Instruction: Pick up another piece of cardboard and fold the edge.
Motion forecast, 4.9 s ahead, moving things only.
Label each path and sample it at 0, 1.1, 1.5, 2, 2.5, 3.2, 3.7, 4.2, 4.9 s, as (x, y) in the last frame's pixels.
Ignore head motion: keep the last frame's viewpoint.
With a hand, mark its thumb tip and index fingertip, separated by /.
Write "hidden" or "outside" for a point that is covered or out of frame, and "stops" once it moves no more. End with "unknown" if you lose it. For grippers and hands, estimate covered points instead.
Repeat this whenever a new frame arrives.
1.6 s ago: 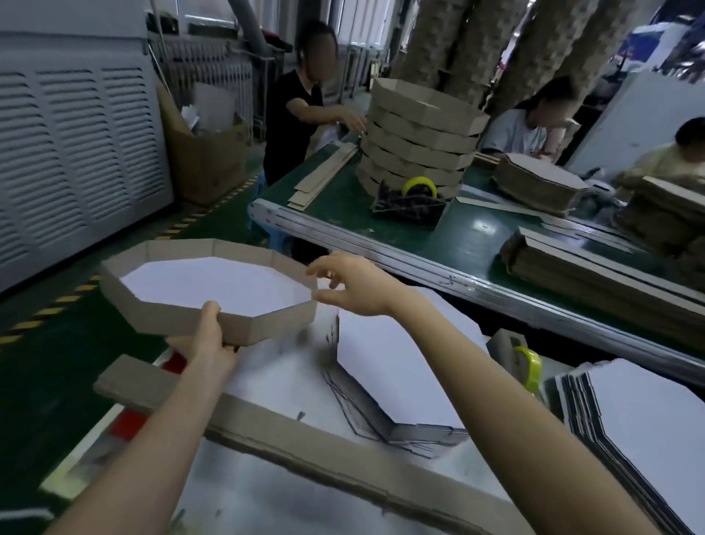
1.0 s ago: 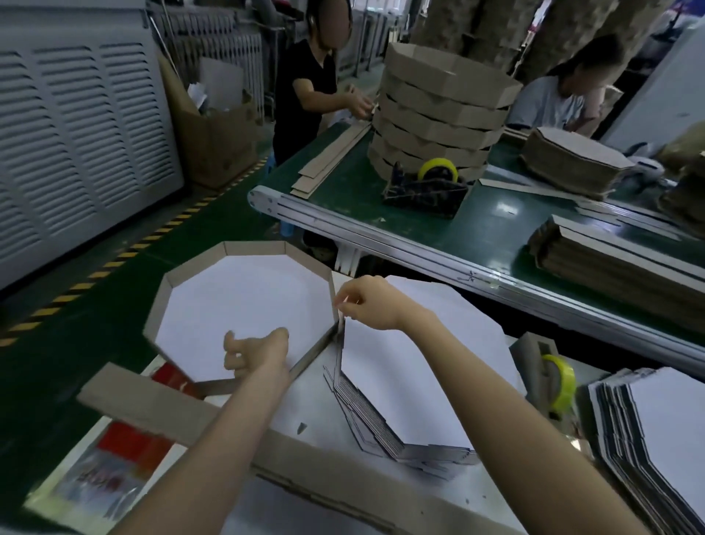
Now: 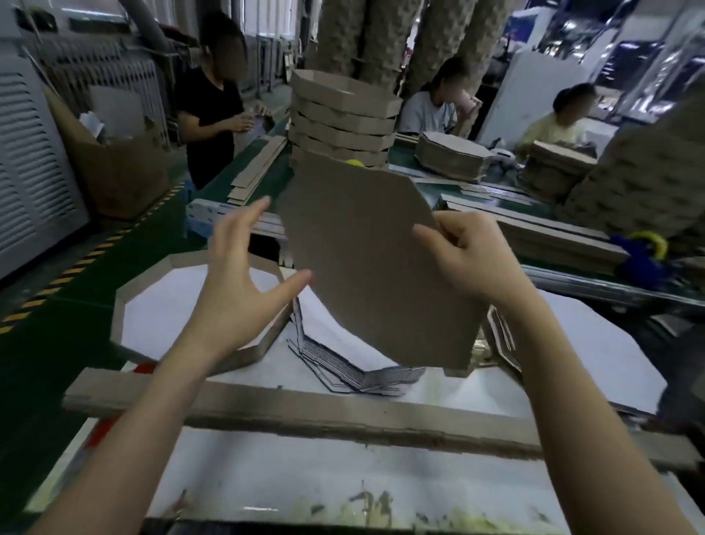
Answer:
flat polygonal cardboard panel: (380, 265) (317, 449) (324, 431) (345, 432) (339, 405) (314, 398) (336, 395) (400, 394) (397, 401)
long creased cardboard strip: (358, 411) (377, 420) (375, 416) (411, 335) (465, 280) (353, 315) (376, 316) (399, 320) (448, 307)
left hand: (313, 269)/(272, 196) (280, 393)/(297, 389) (287, 378)/(303, 373) (348, 370)/(360, 355) (363, 336)/(343, 227) (318, 334)/(269, 231) (340, 332)/(299, 227) (407, 340)/(377, 235) (420, 352)/(410, 256)
right hand: (416, 227)/(429, 256) (321, 406)/(327, 395) (316, 411)/(322, 404) (347, 316)/(352, 289) (451, 298)/(442, 270) (371, 350)/(360, 330) (400, 403)/(395, 399) (460, 407)/(451, 396) (350, 241)/(356, 251)

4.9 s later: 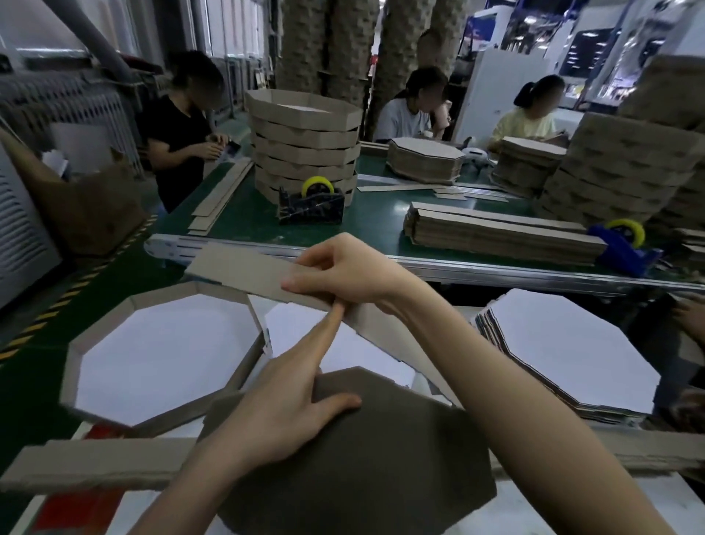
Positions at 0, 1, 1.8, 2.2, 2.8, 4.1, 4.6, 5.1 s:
flat polygonal cardboard panel: (347, 458) (241, 468) (233, 472) (244, 470) (231, 474) (231, 472) (248, 466) (310, 439)
long creased cardboard strip: (397, 342) (371, 383) (373, 391) (383, 394) (377, 396) (378, 393) (390, 392) (438, 382)
left hand: (368, 398)/(341, 295) (211, 428)/(212, 411) (223, 428)/(217, 393) (229, 416)/(222, 395) (211, 431)/(218, 401) (258, 422)/(220, 321) (277, 400)/(296, 373) (345, 381)/(360, 369)
right hand: (282, 280)/(294, 287) (285, 357)/(289, 361) (278, 363)/(278, 380) (288, 363)/(285, 375) (282, 364)/(281, 367) (279, 367)/(278, 373) (330, 313)/(324, 323) (453, 360)/(459, 359)

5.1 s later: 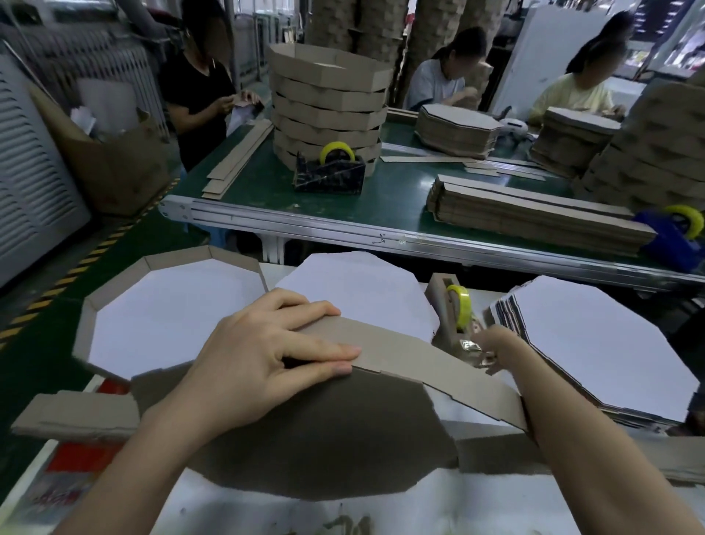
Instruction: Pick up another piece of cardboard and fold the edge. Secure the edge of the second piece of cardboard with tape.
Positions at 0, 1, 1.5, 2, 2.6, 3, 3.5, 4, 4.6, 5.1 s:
flat polygonal cardboard panel: (303, 424) (335, 405) (328, 401) (327, 402) (270, 439) (210, 470) (197, 482) (201, 479) (205, 474) (217, 456)
long creased cardboard strip: (452, 375) (473, 371) (463, 368) (466, 365) (431, 391) (381, 419) (370, 418) (375, 416) (377, 411) (378, 390)
left hand: (346, 365)/(365, 352) (374, 355)/(390, 344) (368, 353)/(383, 342) (371, 351)/(386, 344) (312, 381)/(331, 363) (245, 406)/(269, 376) (241, 404)/(265, 366) (243, 402)/(266, 365) (243, 399)/(266, 362) (249, 377)/(273, 344)
right hand: (469, 346)/(476, 346) (473, 335)/(470, 338) (474, 356)/(476, 353) (459, 359)/(463, 362) (373, 247)/(363, 241) (326, 246)/(316, 239) (313, 273)/(302, 263) (301, 288)/(291, 279) (313, 283)/(321, 302) (288, 292)/(281, 270)

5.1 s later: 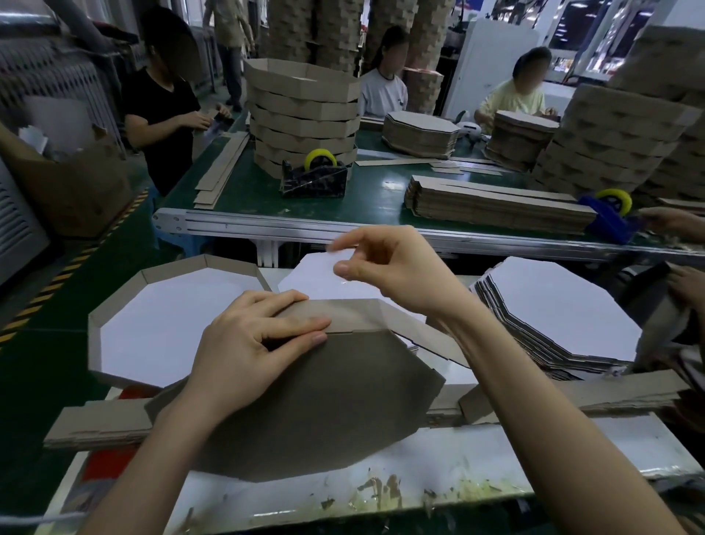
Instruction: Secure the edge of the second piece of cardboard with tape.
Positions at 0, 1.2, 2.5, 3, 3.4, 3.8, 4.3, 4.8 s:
flat polygonal cardboard panel: (301, 399) (317, 391) (386, 347) (375, 346) (371, 350) (375, 352) (380, 357) (385, 358)
long creased cardboard strip: (421, 333) (440, 341) (488, 310) (472, 307) (470, 309) (480, 316) (487, 325) (491, 326)
left hand: (319, 335)/(329, 311) (331, 343)/(345, 325) (403, 309)/(410, 298) (390, 309)/(394, 297) (388, 311)/(393, 298) (397, 315)/(403, 304) (404, 323)/(410, 314) (409, 323)/(415, 312)
right hand: (336, 268)/(328, 251) (396, 276)/(407, 285) (473, 297)/(473, 306) (458, 323)/(466, 330) (457, 312)/(457, 314) (466, 314)/(463, 315) (470, 335)/(465, 329) (474, 344)/(472, 338)

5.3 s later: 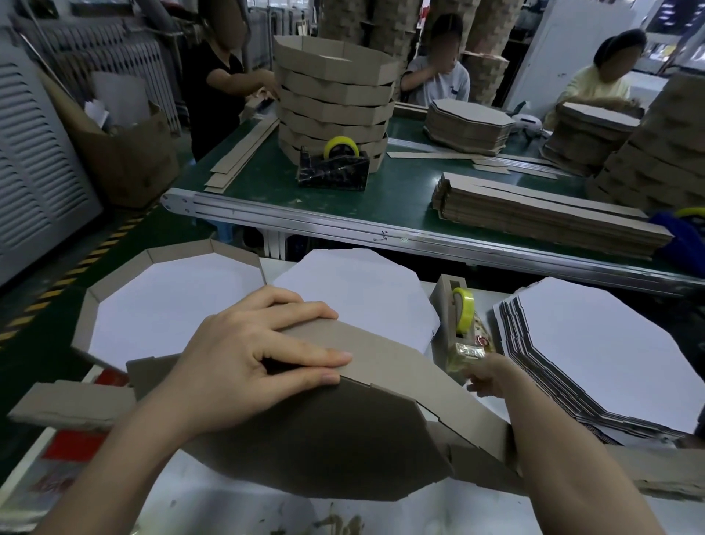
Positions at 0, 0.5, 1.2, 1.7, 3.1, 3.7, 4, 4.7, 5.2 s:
flat polygonal cardboard panel: (295, 421) (242, 436) (165, 475) (158, 474) (175, 454) (178, 449) (175, 449) (189, 450) (193, 447)
long creased cardboard strip: (448, 397) (418, 397) (346, 421) (328, 410) (392, 436) (371, 415) (347, 408) (352, 392) (359, 376)
small piece of clear tape: hidden (372, 253) (285, 259) (261, 292) (227, 378) (231, 362) (218, 360) (233, 374) (236, 372)
left hand: (337, 377)/(355, 361) (288, 383)/(309, 367) (210, 408)/(233, 387) (221, 397)/(227, 372) (216, 368)/(232, 343) (221, 367)/(239, 337) (217, 377)/(230, 342) (212, 380)/(227, 337) (217, 388)/(213, 306)
right hand: (459, 380)/(465, 377) (373, 252)/(368, 262) (296, 251)/(278, 254) (265, 274)/(252, 279) (237, 383)/(242, 422) (247, 380)/(259, 387) (237, 372)/(262, 361) (281, 326)/(321, 307) (276, 313)/(308, 298)

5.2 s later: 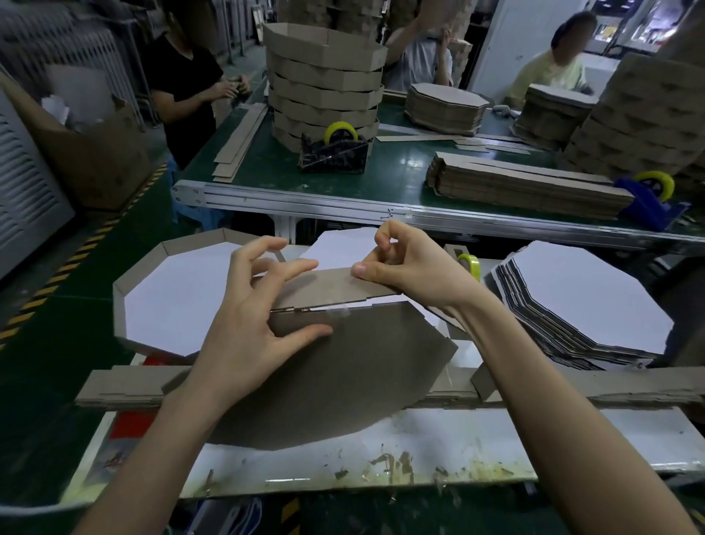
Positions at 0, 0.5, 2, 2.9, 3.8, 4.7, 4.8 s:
flat polygonal cardboard panel: (322, 372) (317, 368) (321, 370) (317, 373) (313, 376) (325, 389) (325, 387)
long creased cardboard strip: (435, 309) (430, 305) (432, 313) (441, 329) (436, 329) (442, 339) (442, 335)
small piece of clear tape: (344, 312) (350, 311) (342, 317) (335, 309) (335, 310) (365, 334) (371, 331)
left hand: (330, 326)/(317, 261) (331, 326)/(293, 231) (334, 322)/(314, 244) (320, 316)/(325, 312) (330, 323)/(328, 318) (402, 339)/(354, 294) (409, 342)/(363, 291)
right hand: (356, 268)/(384, 252) (367, 273)/(393, 255) (354, 278)/(382, 262) (337, 292)/(371, 270) (327, 346)/(361, 290) (367, 266)/(373, 267) (370, 265)/(378, 265)

